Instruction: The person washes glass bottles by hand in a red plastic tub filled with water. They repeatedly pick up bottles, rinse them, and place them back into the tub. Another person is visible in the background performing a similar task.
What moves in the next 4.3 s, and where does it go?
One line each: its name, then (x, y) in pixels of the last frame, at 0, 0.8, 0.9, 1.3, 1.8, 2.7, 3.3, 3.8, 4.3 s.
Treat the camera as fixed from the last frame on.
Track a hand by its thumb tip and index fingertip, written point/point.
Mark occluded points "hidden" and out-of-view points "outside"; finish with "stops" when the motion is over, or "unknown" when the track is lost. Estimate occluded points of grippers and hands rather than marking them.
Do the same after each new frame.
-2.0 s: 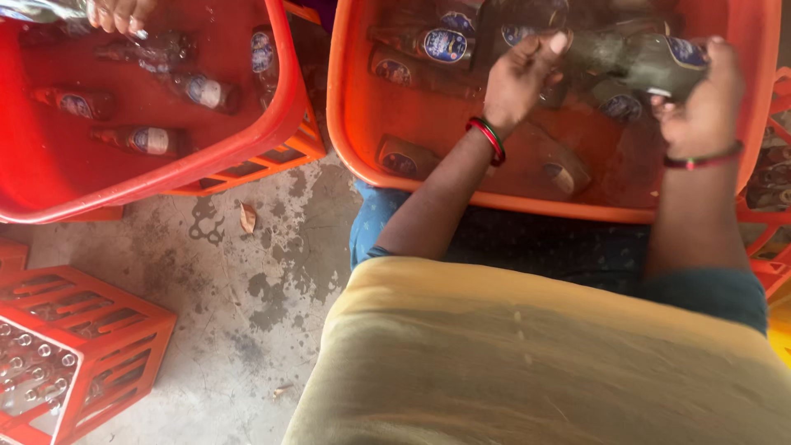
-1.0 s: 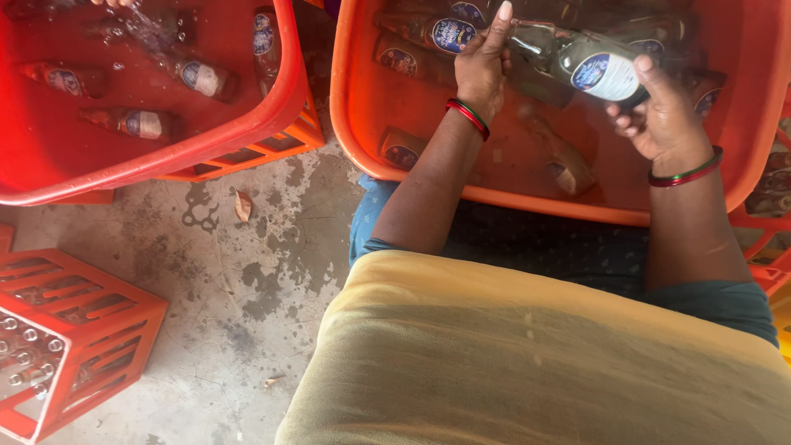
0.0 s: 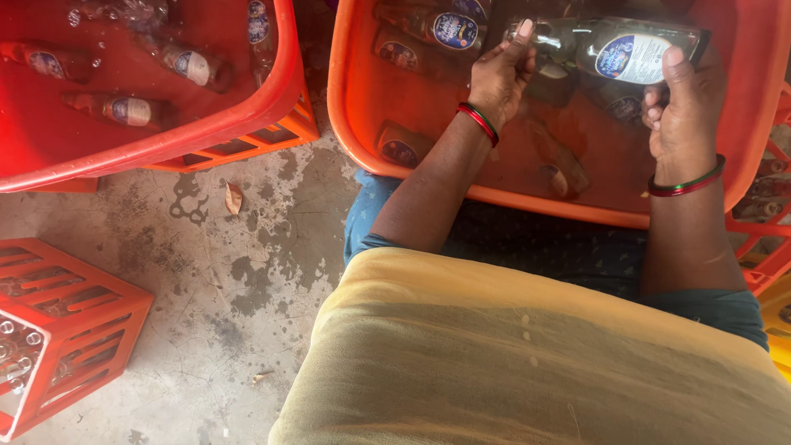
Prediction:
glass bottle with blue and white label: (614, 51) (626, 51) (626, 51) (624, 51) (590, 54) (588, 61) (591, 61) (595, 60) (603, 58)
left hand: (526, 30)/(522, 40) (532, 31)/(531, 52) (532, 32)/(533, 51) (530, 31)/(531, 50) (515, 16)/(518, 17) (507, 29)/(511, 35) (507, 31)/(513, 43) (507, 32)/(514, 45) (511, 34)/(530, 53)
right hand: (674, 54)/(670, 53) (687, 52)/(680, 54) (686, 53)/(680, 53) (686, 55)/(679, 54) (656, 48)/(613, 64) (643, 55)/(637, 53) (645, 52)/(640, 53) (651, 51)/(648, 54) (659, 46)/(658, 54)

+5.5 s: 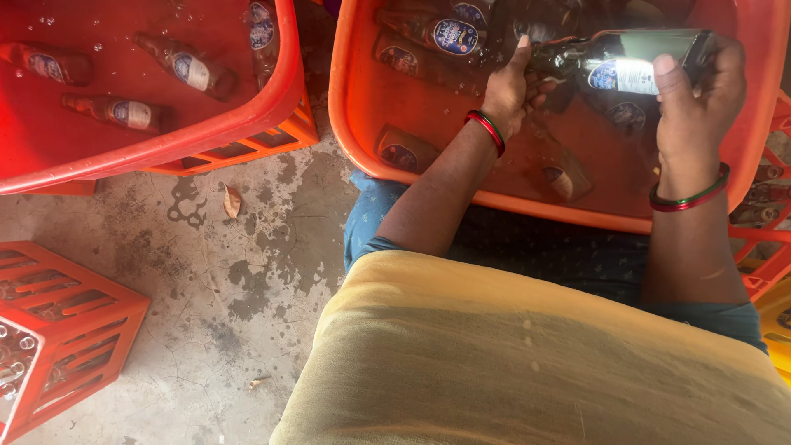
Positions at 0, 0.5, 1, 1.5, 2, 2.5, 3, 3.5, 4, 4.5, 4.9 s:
glass bottle with blue and white label: (624, 61) (631, 65) (631, 68) (582, 68) (710, 100) outside (749, 140) hidden hidden hidden hidden
glass bottle with blue and white label: hidden hidden hidden hidden hidden hidden hidden hidden hidden (528, 91) (553, 83)
left hand: (524, 40)/(542, 61) (528, 42)/(542, 66) (532, 40)/(548, 65) (566, 19)/(591, 36) (659, 143)/(712, 56) (535, 132)/(531, 90) (523, 146)/(521, 108) (513, 137)/(499, 105) (507, 91)/(484, 73) (514, 61)/(476, 47) (550, 56)/(527, 26)
right hand: (664, 62)/(685, 56) (659, 65)/(693, 50) (656, 67)/(691, 50) (559, 143)/(621, 78) (727, 112)/(756, 89) outside (739, 127)/(755, 137) (743, 75)/(755, 72) (520, 91)/(519, 72) (530, 126)/(545, 94) (554, 129)/(566, 83)

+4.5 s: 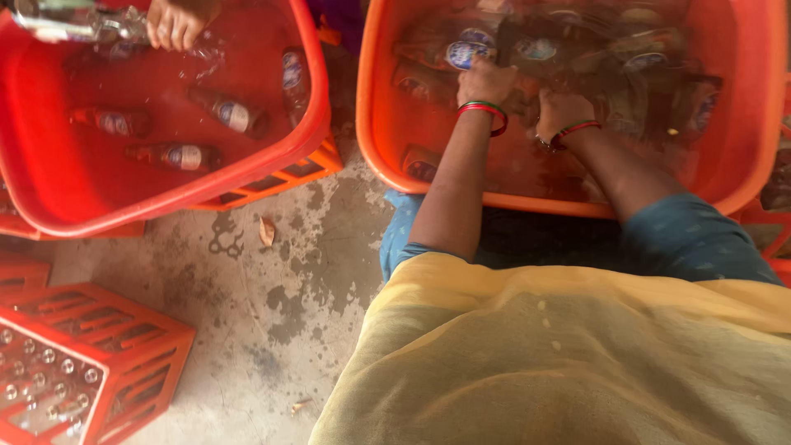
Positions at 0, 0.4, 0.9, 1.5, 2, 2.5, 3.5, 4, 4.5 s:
glass bottle with blue and white label: (529, 96) (550, 87) (597, 90) (610, 81) (605, 69) (613, 73) (595, 79) (587, 84) (596, 82)
left hand: (511, 70)/(475, 62) (545, 62)/(520, 38) (536, 62)/(515, 62) (537, 69)/(543, 76) (533, 61)/(541, 66) (539, 59)/(527, 61) (527, 53)/(518, 54) (520, 53)/(520, 57) (531, 49)/(528, 54)
right hand: (535, 129)/(546, 97) (556, 129)/(563, 85) (643, 87)/(637, 70) (661, 63)/(667, 54) (630, 77)/(674, 40) (673, 57)/(677, 51) (671, 51)/(648, 62) (660, 61)/(658, 65) (659, 69)/(647, 67)

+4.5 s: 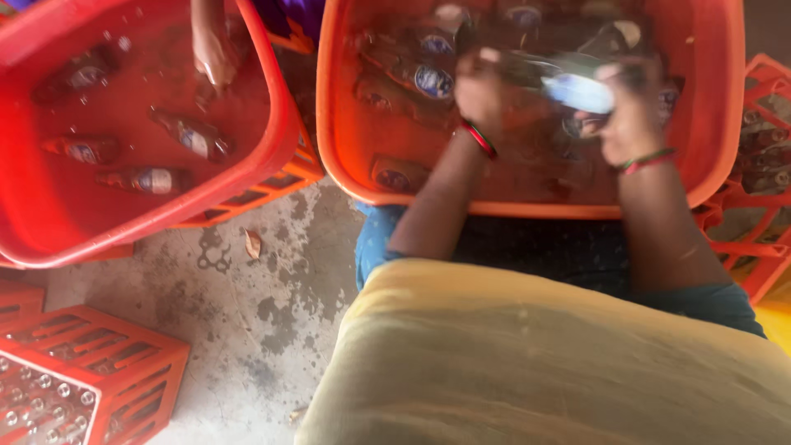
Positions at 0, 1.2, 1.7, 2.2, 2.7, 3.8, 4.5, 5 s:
glass bottle with blue and white label: (564, 82) (570, 82) (554, 89) (577, 67) (530, 82) (576, 67) stops
left hand: (498, 52)/(497, 56) (505, 52)/(501, 48) (497, 52)/(495, 55) (519, 36)/(515, 30) (471, 28)/(472, 31) (503, 46)/(514, 56) (502, 48)/(516, 58) (506, 48)/(521, 63)
right hand: (623, 67)/(613, 65) (636, 57)/(601, 72) (622, 55)/(608, 58) (645, 42)/(609, 65) (582, 72)/(566, 71) (616, 52)/(631, 45) (629, 42)/(630, 50) (637, 43)/(638, 48)

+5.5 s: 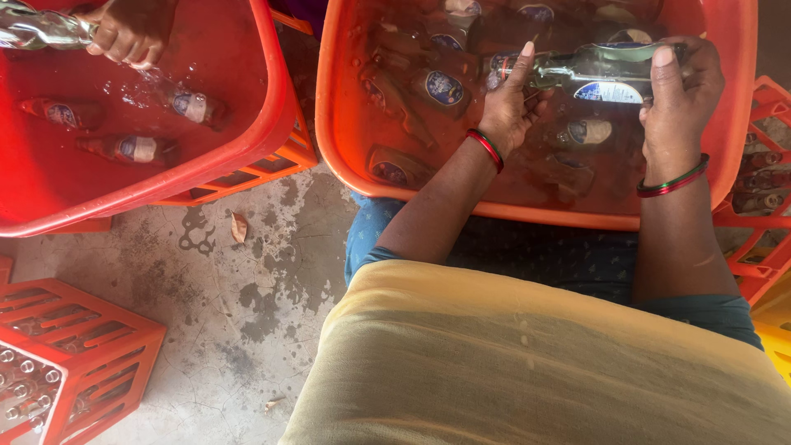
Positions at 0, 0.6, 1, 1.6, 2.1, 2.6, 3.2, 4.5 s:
left hand: (528, 49)/(540, 70) (530, 52)/(540, 75) (531, 52)/(542, 75) (531, 52)/(541, 76) (531, 54)/(542, 76) (532, 55)/(544, 76) (533, 56)/(546, 85) (536, 65)/(558, 98)
right hand: (665, 49)/(664, 57) (663, 51)/(663, 57) (661, 50)/(664, 59) (662, 55)/(667, 56) (660, 54)/(666, 54) (660, 53)/(667, 55) (660, 57)/(671, 53) (644, 66)/(669, 54)

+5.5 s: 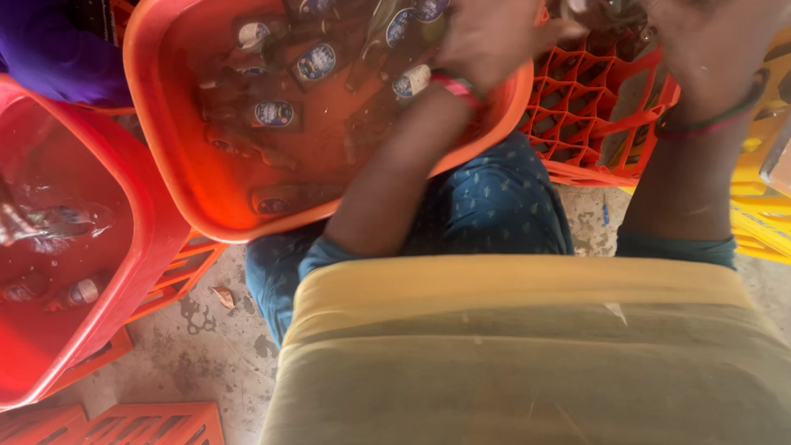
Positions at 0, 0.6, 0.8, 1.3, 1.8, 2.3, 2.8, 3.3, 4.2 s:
glass bottle with blue and white label: (602, 12) (566, 64) hidden hidden hidden hidden hidden hidden hidden
glass bottle with blue and white label: (262, 114) (262, 114) (262, 114) (283, 137) (339, 97) (354, 77) (327, 84) (373, 70) (374, 81)
left hand: (550, 30)/(513, 15) (317, 154)/(296, 111) (304, 151)/(296, 124) (275, 130)/(274, 112) (324, 109)/(326, 62) (301, 85)/(266, 69) (284, 78)/(285, 85) (331, 76)/(330, 76) (310, 74)/(324, 76)
right hand: (655, 12)/(664, 1) (545, 69)/(560, 57) (537, 66)/(550, 57) (586, 12)/(588, 14) (360, 66)/(368, 62) (397, 45)/(390, 65) (384, 43)/(389, 40) (425, 4)/(431, 12) (426, 7)/(425, 17)

